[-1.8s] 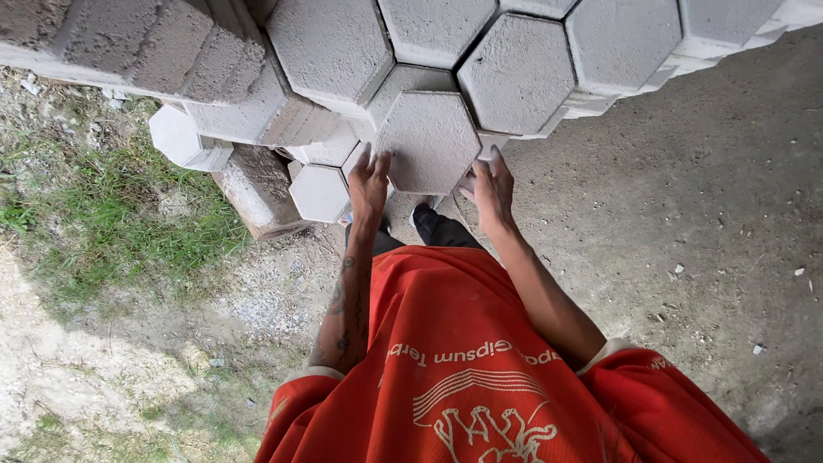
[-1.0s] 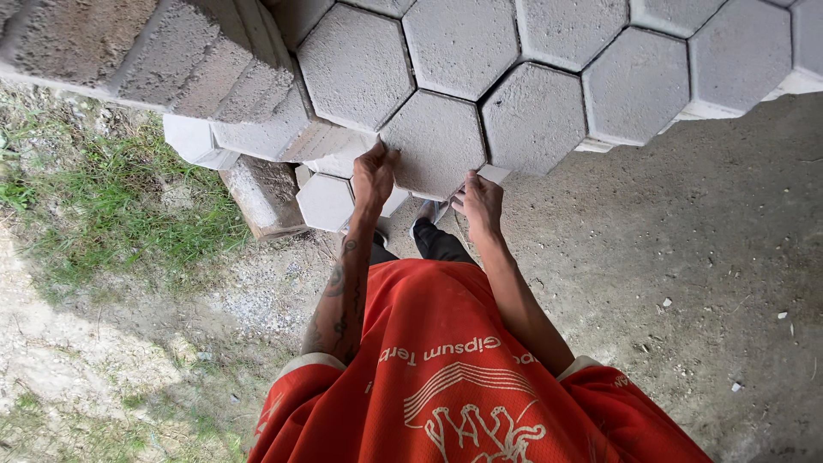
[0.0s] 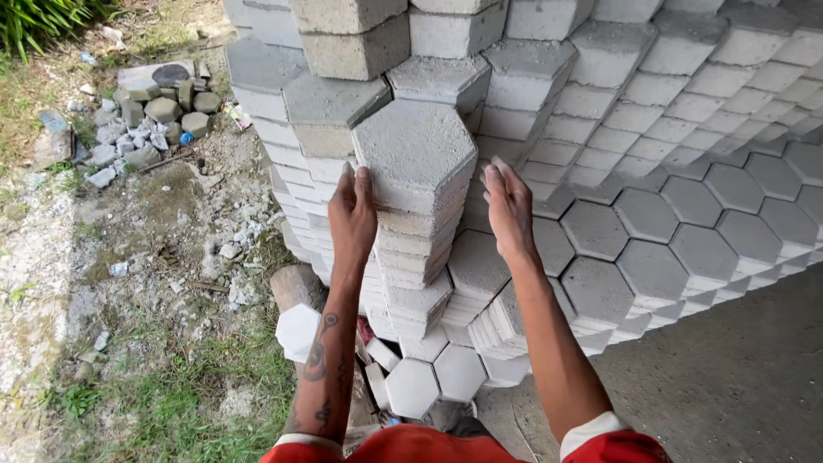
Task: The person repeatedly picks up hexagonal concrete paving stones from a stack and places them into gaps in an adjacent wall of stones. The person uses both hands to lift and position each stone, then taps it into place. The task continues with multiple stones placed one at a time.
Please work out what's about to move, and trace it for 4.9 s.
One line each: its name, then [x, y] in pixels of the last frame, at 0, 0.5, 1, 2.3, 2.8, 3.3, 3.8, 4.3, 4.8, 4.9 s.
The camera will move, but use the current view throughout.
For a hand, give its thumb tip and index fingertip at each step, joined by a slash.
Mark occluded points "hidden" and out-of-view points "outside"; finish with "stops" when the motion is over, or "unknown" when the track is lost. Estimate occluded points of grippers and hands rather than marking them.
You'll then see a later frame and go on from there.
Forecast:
gray hexagonal paving stone: [414, 144] [411, 178] [416, 177] [469, 422] [459, 355] [455, 348] stops
left hand: [364, 166]/[353, 164] [364, 192]/[371, 219] [367, 169]/[348, 163] [451, 415]/[434, 409] [446, 352]/[434, 346] [440, 352]/[433, 350] [430, 358]/[428, 363] [406, 410]/[406, 409] [389, 347]/[391, 341] [369, 288]/[371, 276]
right hand: [491, 165]/[493, 159] [471, 185]/[466, 184] [450, 175]/[475, 193] [492, 418]/[503, 428] [475, 360]/[485, 361] [475, 357]/[473, 363] [472, 363]/[473, 362] [467, 431]/[464, 436] [474, 344]/[470, 346] [485, 272]/[481, 269]

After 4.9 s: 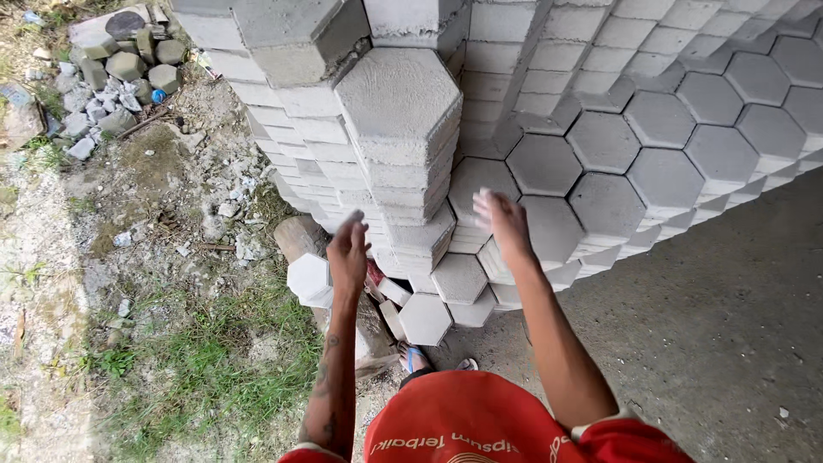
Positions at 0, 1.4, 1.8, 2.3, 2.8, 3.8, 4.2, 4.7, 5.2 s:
gray hexagonal paving stone: [397, 93] [398, 123] [399, 122] [425, 212] [472, 319] [463, 283] [461, 282] stops
left hand: [361, 226]/[362, 214] [351, 128]/[336, 126] [353, 132]/[339, 123] [378, 236]/[351, 210] [455, 313]/[439, 299] [451, 278]/[450, 276] [447, 278]/[446, 278] [425, 330]/[421, 330] [355, 183]/[349, 178]
right hand: [485, 196]/[481, 194] [435, 101]/[453, 94] [436, 110]/[449, 104] [472, 213]/[482, 184] [499, 309]/[504, 306] [487, 296]/[482, 295] [486, 290]/[482, 292] [491, 307]/[492, 312] [472, 150]/[476, 147]

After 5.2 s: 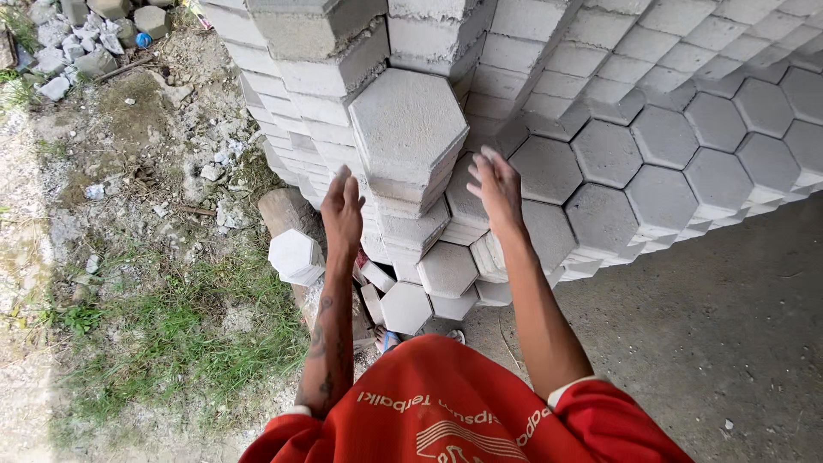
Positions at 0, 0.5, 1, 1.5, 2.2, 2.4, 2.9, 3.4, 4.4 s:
gray hexagonal paving stone: [408, 121] [413, 151] [414, 151] [417, 211] [457, 303] [453, 290] [450, 283] [448, 275] [450, 269]
left hand: [352, 174]/[347, 166] [373, 184]/[381, 192] [376, 151]/[359, 139] [384, 239]/[356, 211] [446, 292]/[429, 282] [443, 278]/[426, 269] [438, 279]/[433, 286] [433, 271]/[427, 272] [358, 186]/[351, 178]
right hand: [480, 154]/[483, 150] [464, 157]/[466, 156] [456, 154]/[472, 153] [468, 219]/[479, 191] [481, 294]/[487, 291] [475, 283]/[482, 281] [475, 285]/[473, 285] [476, 280]/[475, 282] [449, 140]/[460, 135]

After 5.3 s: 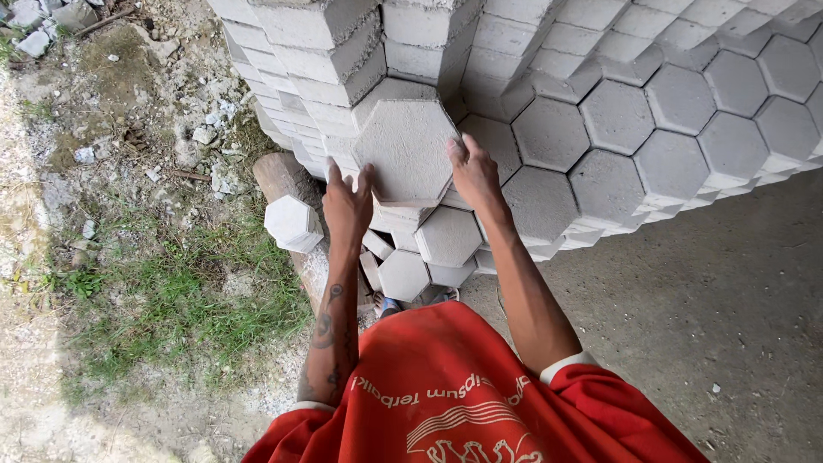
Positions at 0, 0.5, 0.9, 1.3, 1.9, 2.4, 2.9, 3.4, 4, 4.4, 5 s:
gray hexagonal paving stone: [408, 149] [408, 161] [429, 213] [457, 257] [460, 228] [461, 216] [457, 224] stops
gray hexagonal paving stone: [392, 93] [392, 93] [392, 93] [392, 93] [392, 93] [392, 93] [392, 93] [397, 119] [400, 140] [405, 156] [467, 261]
left hand: [366, 167]/[336, 163] [372, 181]/[348, 146] [403, 239]/[377, 207] [432, 275]/[420, 254] [435, 241]/[434, 243] [426, 240]/[430, 244] [414, 235]/[415, 241] [360, 122]/[367, 130] [365, 148]/[355, 133] [364, 171]/[357, 146] [424, 267]/[416, 254]
right hand: [451, 141]/[460, 138] [451, 158]/[462, 150] [465, 218]/[473, 198] [479, 265]/[486, 260] [482, 246]/[482, 252] [482, 237]/[478, 242] [476, 248]/[479, 256] [431, 120]/[444, 125] [437, 148]/[455, 151] [440, 167]/[455, 157] [488, 277]/[498, 255]

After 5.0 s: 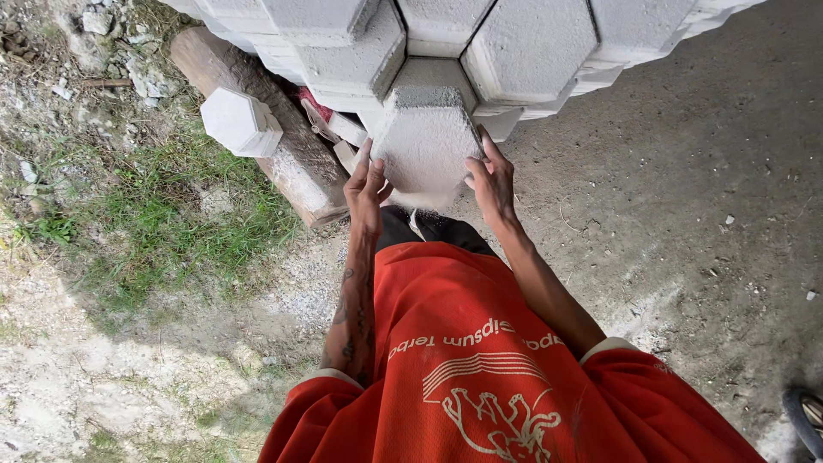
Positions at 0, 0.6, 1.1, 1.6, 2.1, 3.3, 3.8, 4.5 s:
gray hexagonal paving stone: [426, 149] [445, 119] [443, 75] [437, 54] [395, 54] [395, 54] hidden hidden
gray hexagonal paving stone: [315, 6] [315, 6] [315, 6] [315, 6] [315, 6] [359, 69] [434, 113] [436, 90]
left hand: [380, 161]/[369, 143] [405, 134]/[380, 127] [399, 120]/[402, 131] [394, 115]/[395, 127] [316, 100]/[312, 99] [309, 78]/[279, 63] [408, 124]/[378, 107] [399, 119]/[401, 125]
right hand: [466, 160]/[479, 125] [476, 128]/[488, 123] [474, 108]/[471, 110] [470, 108]/[466, 113] [401, 51]/[449, 35] [405, 65]/[424, 62] [477, 108]/[481, 108] [473, 107]/[462, 117]

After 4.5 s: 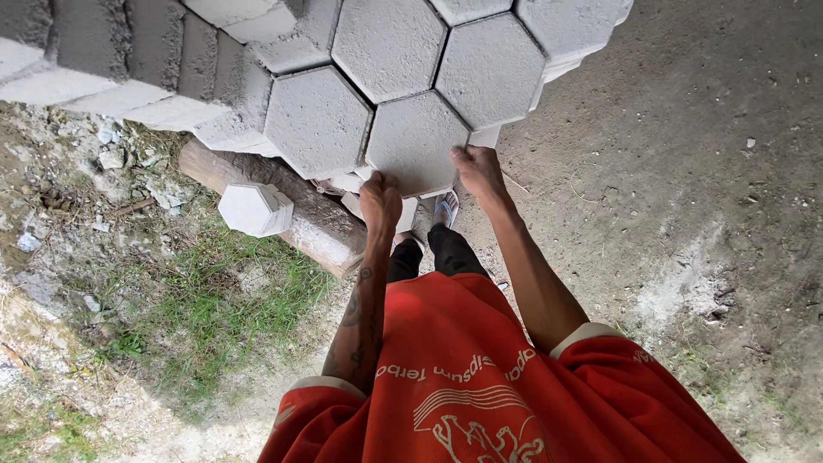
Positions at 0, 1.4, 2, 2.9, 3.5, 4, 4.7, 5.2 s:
left hand: [392, 183]/[396, 186] outside outside outside outside outside outside outside
right hand: [454, 153]/[447, 164] outside outside outside outside outside outside outside

